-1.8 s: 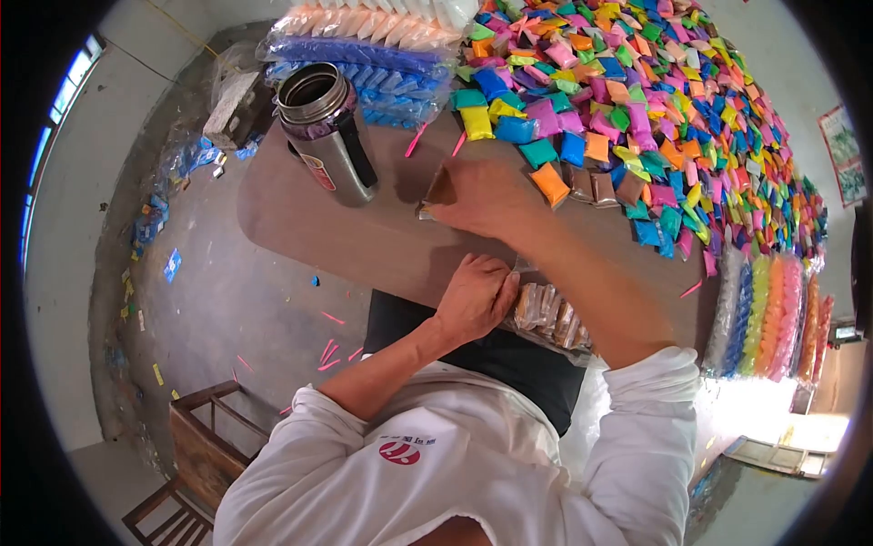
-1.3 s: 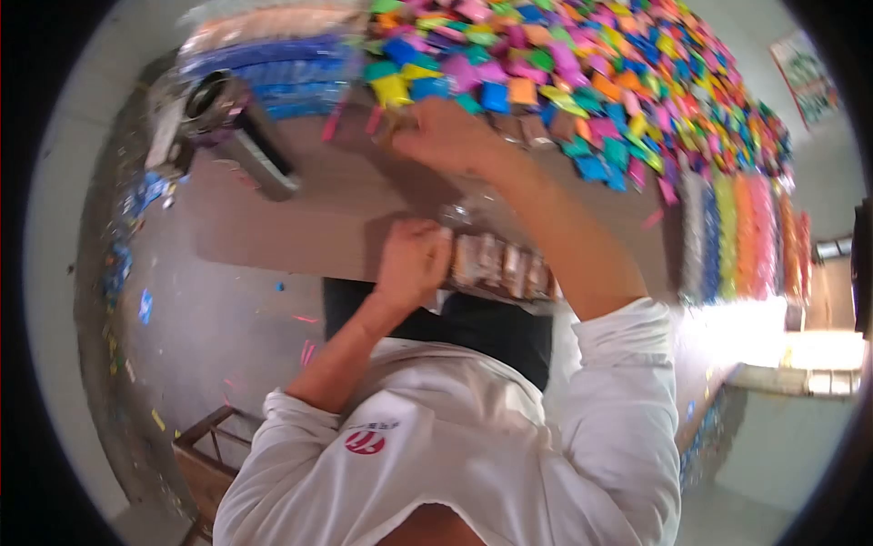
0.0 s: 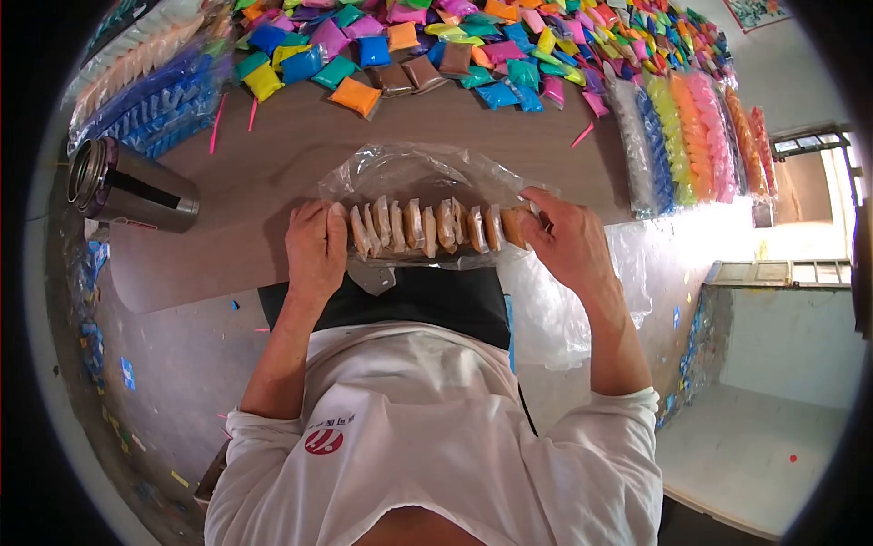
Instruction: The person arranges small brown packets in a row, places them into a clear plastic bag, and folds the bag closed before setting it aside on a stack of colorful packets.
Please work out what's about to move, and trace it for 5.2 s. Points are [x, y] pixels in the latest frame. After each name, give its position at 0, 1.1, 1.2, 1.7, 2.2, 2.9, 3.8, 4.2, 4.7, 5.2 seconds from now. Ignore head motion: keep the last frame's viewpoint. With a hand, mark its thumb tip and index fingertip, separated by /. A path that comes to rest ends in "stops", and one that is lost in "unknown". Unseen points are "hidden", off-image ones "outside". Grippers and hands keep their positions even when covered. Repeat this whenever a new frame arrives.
clear plastic bag of brown packets: [431, 225] [443, 221] [450, 215] [447, 210] [443, 213] [444, 210] [440, 197] [429, 183] [441, 182] [438, 187]
small brown packet: [518, 227] [532, 214] [539, 204] [536, 200] [524, 213] [536, 206] [534, 191] hidden hidden hidden
left hand: [338, 211]/[339, 222] [335, 206]/[340, 216] [338, 206]/[341, 216] [338, 203]/[339, 216] [338, 201]/[341, 214] [339, 198]/[335, 222] [320, 196]/[326, 230] [333, 157]/[327, 174] [374, 162]/[366, 161] [373, 162]/[366, 162]
right hand: [526, 217]/[528, 194] [552, 175]/[555, 166] [561, 169]/[560, 161] [558, 201]/[559, 190] [543, 212]/[542, 202] [428, 279]/[405, 217] [396, 226]/[378, 190] [379, 190]/[372, 181] [517, 176]/[518, 144] [500, 201]/[502, 160]

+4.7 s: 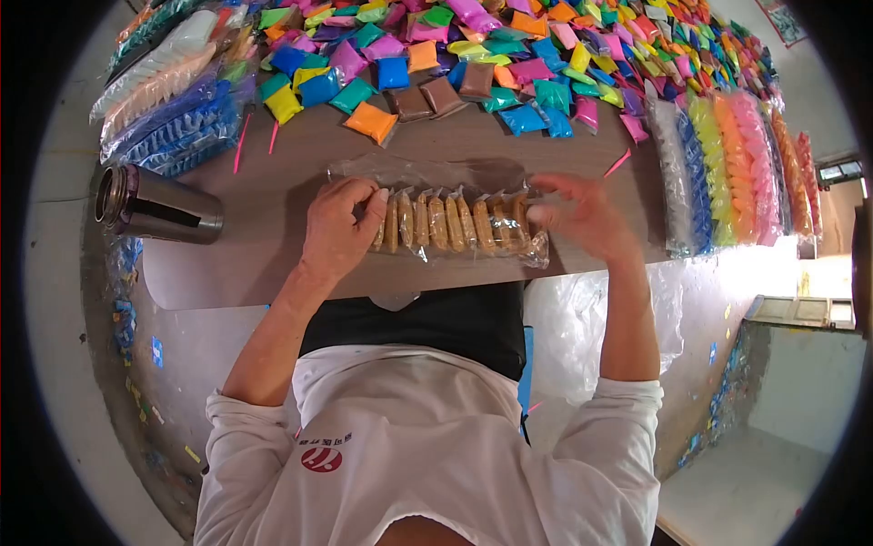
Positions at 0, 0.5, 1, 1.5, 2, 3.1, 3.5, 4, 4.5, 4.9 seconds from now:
clear plastic bag of brown packets: [447, 218] [445, 222] [438, 221] [435, 222] [440, 227] [456, 230] [456, 233] [452, 236] [449, 237] [445, 236]
left hand: [379, 195]/[373, 193] [378, 195]/[373, 194] [381, 194]/[373, 197] [380, 187]/[362, 202] [383, 187]/[367, 202] [414, 190]/[392, 205] stops
right hand: [530, 215]/[536, 177] [511, 240]/[517, 195] [473, 250]/[473, 192] [433, 244]/[435, 183] [405, 227]/[410, 207] [537, 211]/[535, 202] [520, 221]/[524, 218] [507, 251]/[511, 218] [475, 263]/[477, 212] [457, 245]/[462, 203]

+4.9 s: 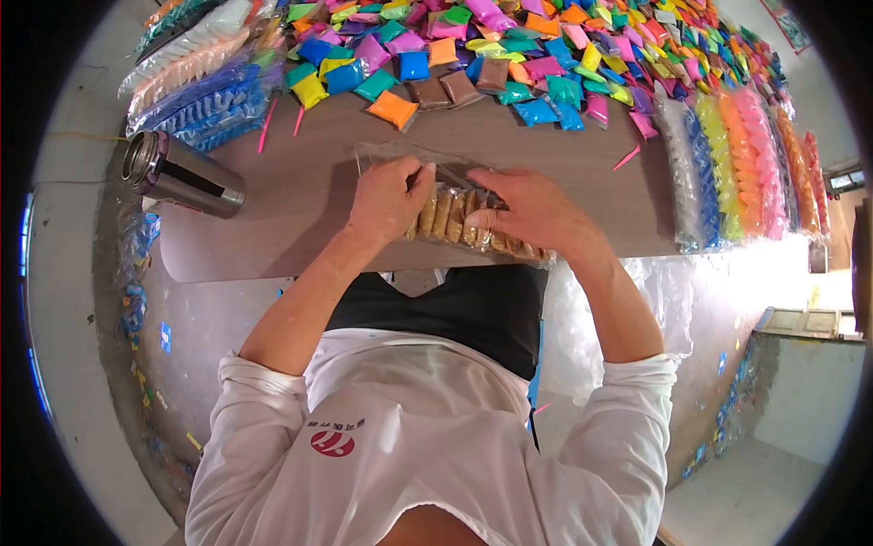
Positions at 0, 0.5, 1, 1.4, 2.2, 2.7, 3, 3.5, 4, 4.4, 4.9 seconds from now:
left hand: [432, 171]/[413, 185] [429, 159]/[403, 175] [453, 179]/[427, 176] [458, 188]/[434, 193] [459, 183]/[439, 191] [460, 182]/[438, 191] [457, 182]/[440, 190] [459, 180]/[436, 194] stops
right hand: [472, 220]/[477, 183] [461, 194]/[460, 190] [468, 195]/[461, 195] [512, 197]/[513, 175] [533, 202]/[537, 202] [518, 212]/[524, 196] [521, 202]/[524, 195] [503, 212]/[501, 180] [499, 205]/[497, 196] [517, 201]/[516, 193] [514, 213]/[512, 203]

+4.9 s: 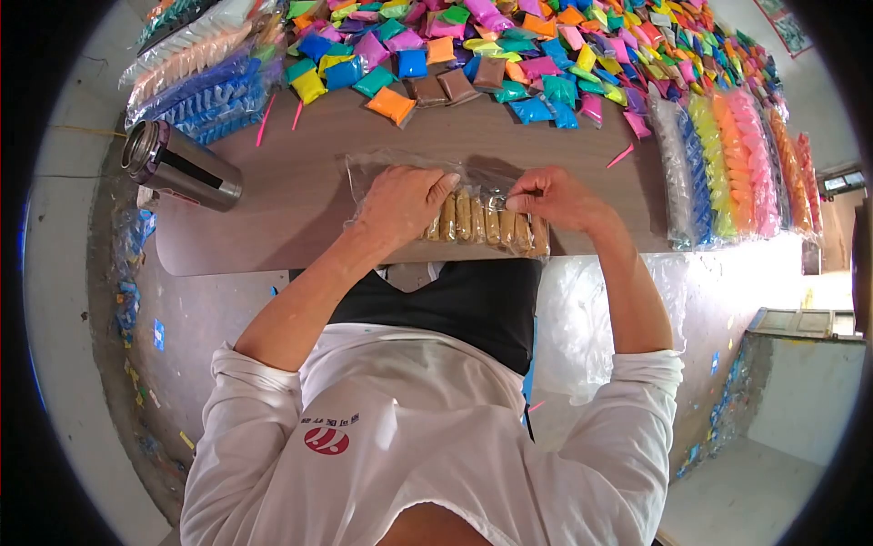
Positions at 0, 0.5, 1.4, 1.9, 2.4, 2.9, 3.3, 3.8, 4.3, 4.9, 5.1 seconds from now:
left hand: [454, 179]/[434, 192] [447, 175]/[425, 186] [428, 165]/[408, 179] [431, 187]/[418, 186] [424, 195]/[413, 196] [427, 198]/[414, 199] [427, 201]/[413, 201] [426, 203]/[411, 204] [423, 199]/[412, 200] [337, 165]/[332, 183] [326, 161]/[333, 197]
right hand: [509, 208]/[508, 198] [485, 192]/[489, 193] [434, 219]/[438, 191] [434, 221]/[439, 191] [495, 205]/[503, 186] [489, 180]/[497, 160] [459, 158]/[458, 151] [445, 177]/[446, 172] [451, 201]/[449, 188] [450, 199]/[450, 191] [458, 207]/[451, 198]

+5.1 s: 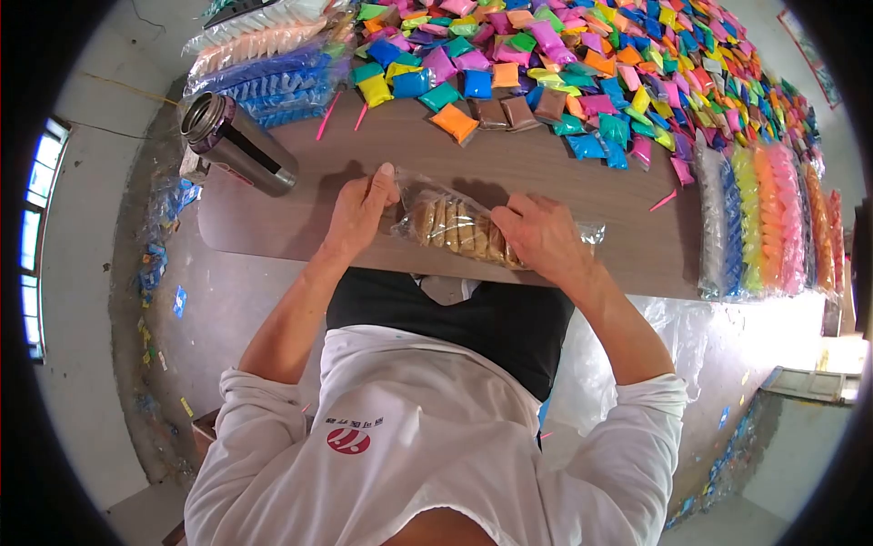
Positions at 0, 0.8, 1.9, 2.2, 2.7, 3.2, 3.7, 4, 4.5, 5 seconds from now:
left hand: [390, 167]/[389, 203] [405, 152]/[405, 180] [408, 158]/[405, 187] [406, 161]/[410, 179] [399, 168]/[404, 185] [399, 182]/[398, 198] [392, 201]/[386, 210] stops
right hand: [509, 231]/[504, 222] [508, 233]/[504, 226] [510, 231]/[506, 225] [504, 224]/[508, 215] [446, 216]/[471, 201] [449, 214]/[470, 201] [462, 224]/[483, 212] [548, 245]/[557, 223] [559, 247]/[563, 234] [567, 255]/[568, 248]

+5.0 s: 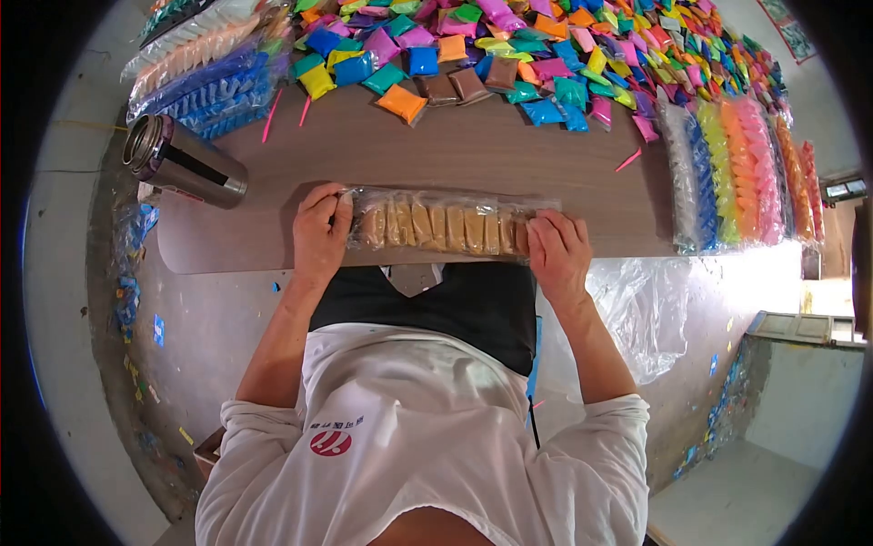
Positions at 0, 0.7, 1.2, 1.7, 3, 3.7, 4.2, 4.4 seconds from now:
clear plastic bag of brown packets: [445, 224] [452, 223] [450, 223] [456, 222] [759, 160] [795, 173] [791, 166] [796, 160]
right hand: [534, 226]/[535, 219] [450, 258]/[473, 199] [442, 253]/[447, 213] [446, 245]/[450, 215] [777, 166]/[763, 162] [808, 159]/[799, 161] [813, 155]/[814, 156] [791, 161]/[796, 154]

